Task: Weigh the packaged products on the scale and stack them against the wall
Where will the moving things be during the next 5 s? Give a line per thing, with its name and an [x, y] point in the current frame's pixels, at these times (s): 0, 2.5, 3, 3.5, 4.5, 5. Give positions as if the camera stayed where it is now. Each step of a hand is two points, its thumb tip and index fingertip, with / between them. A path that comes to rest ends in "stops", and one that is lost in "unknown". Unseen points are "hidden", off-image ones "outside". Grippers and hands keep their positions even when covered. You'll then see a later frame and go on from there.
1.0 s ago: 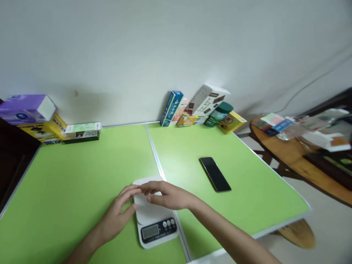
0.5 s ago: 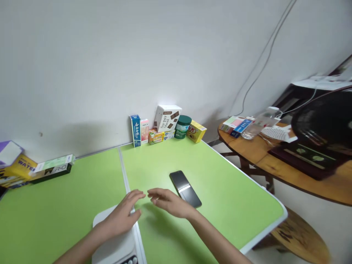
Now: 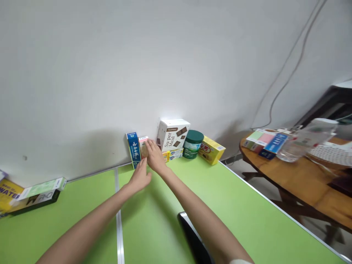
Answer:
pink and white carton: [144, 146] outside [43, 186] [44, 189] [39, 188] [39, 188]
left hand: [151, 174]/[149, 157] outside [25, 202]/[13, 195] [44, 198]/[36, 191] outside [153, 208]/[150, 188]
right hand: [149, 155]/[145, 142] outside/[107, 254] [54, 192]/[59, 181] [54, 194]/[62, 181] outside [166, 223]/[160, 206]

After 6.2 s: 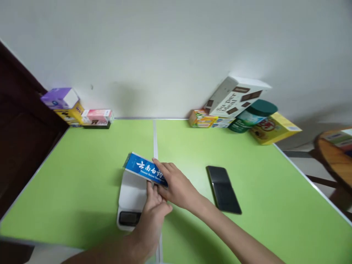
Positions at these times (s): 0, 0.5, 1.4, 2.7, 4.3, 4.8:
blue toothpaste box: [146, 169] [135, 187] [137, 171] [104, 140] [112, 140] [114, 132]
silver and black R&O box: [97, 124] [97, 124] [97, 124] [97, 124] [97, 134] [102, 126]
left hand: [171, 201]/[154, 170] [115, 218]/[122, 201] [100, 177]/[103, 165] [82, 140]/[80, 135] [88, 139]/[80, 135] [94, 132]/[88, 128]
right hand: [163, 184]/[152, 158] [148, 188]/[147, 170] [157, 172]/[162, 170] [110, 134]/[113, 135] [112, 137]/[119, 132] [117, 127]/[122, 122]

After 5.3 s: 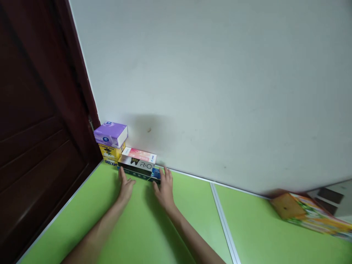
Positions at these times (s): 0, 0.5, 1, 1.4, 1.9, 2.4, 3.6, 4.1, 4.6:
white Super Meal box: [334, 198] [334, 198] [334, 198] [334, 198] [350, 193] [339, 216] outside [175, 175] [139, 145]
left hand: [134, 179]/[121, 165] [135, 177]/[126, 163] outside unknown
right hand: [155, 181]/[159, 168] [147, 184]/[151, 170] outside unknown

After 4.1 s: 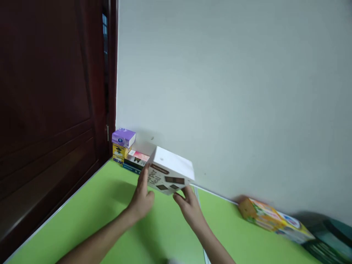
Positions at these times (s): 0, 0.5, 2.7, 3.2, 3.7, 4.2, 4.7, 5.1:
white Super Meal box: [169, 172] [143, 149] [140, 146] stops
orange soap pack: [260, 215] [260, 215] [260, 215] [261, 223] [268, 247] outside outside outside
left hand: [150, 194]/[147, 166] [130, 158]/[125, 144] [284, 257]/[267, 232] [264, 235]/[251, 208] unknown
right hand: [174, 194]/[174, 180] [148, 155]/[152, 147] outside/[317, 256] [295, 257]/[289, 240] outside/[285, 247] outside outside outside

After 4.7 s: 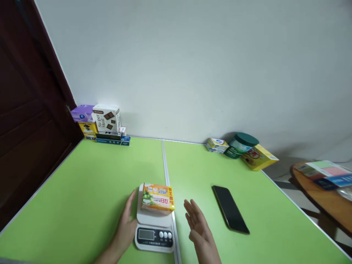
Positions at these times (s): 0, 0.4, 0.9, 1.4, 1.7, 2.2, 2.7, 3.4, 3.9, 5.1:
orange soap pack: [158, 198] [158, 198] [158, 198] [158, 198] [158, 198] [160, 198] [140, 174] [90, 141] stops
left hand: [139, 222]/[135, 192] [134, 234]/[135, 203] [130, 242]/[135, 209] [133, 239]/[136, 206] [141, 231]/[138, 201] [147, 229]/[143, 193] [124, 202]/[123, 171] [84, 147]/[83, 138] [84, 144]/[80, 137] [216, 158]/[214, 148]
right hand: [189, 234]/[189, 203] [189, 243]/[188, 208] [184, 244]/[183, 211] [190, 234]/[188, 209] [183, 226]/[183, 202] [173, 219]/[173, 198] unknown

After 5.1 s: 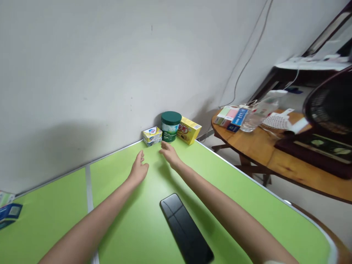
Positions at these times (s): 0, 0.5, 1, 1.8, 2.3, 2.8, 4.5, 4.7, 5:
white and yellow soap box: [152, 133] [152, 133] [136, 166] outside outside outside hidden hidden hidden
left hand: [148, 164]/[143, 149] [153, 144]/[143, 133] unknown
right hand: [159, 151]/[158, 140] [156, 141]/[159, 129] unknown

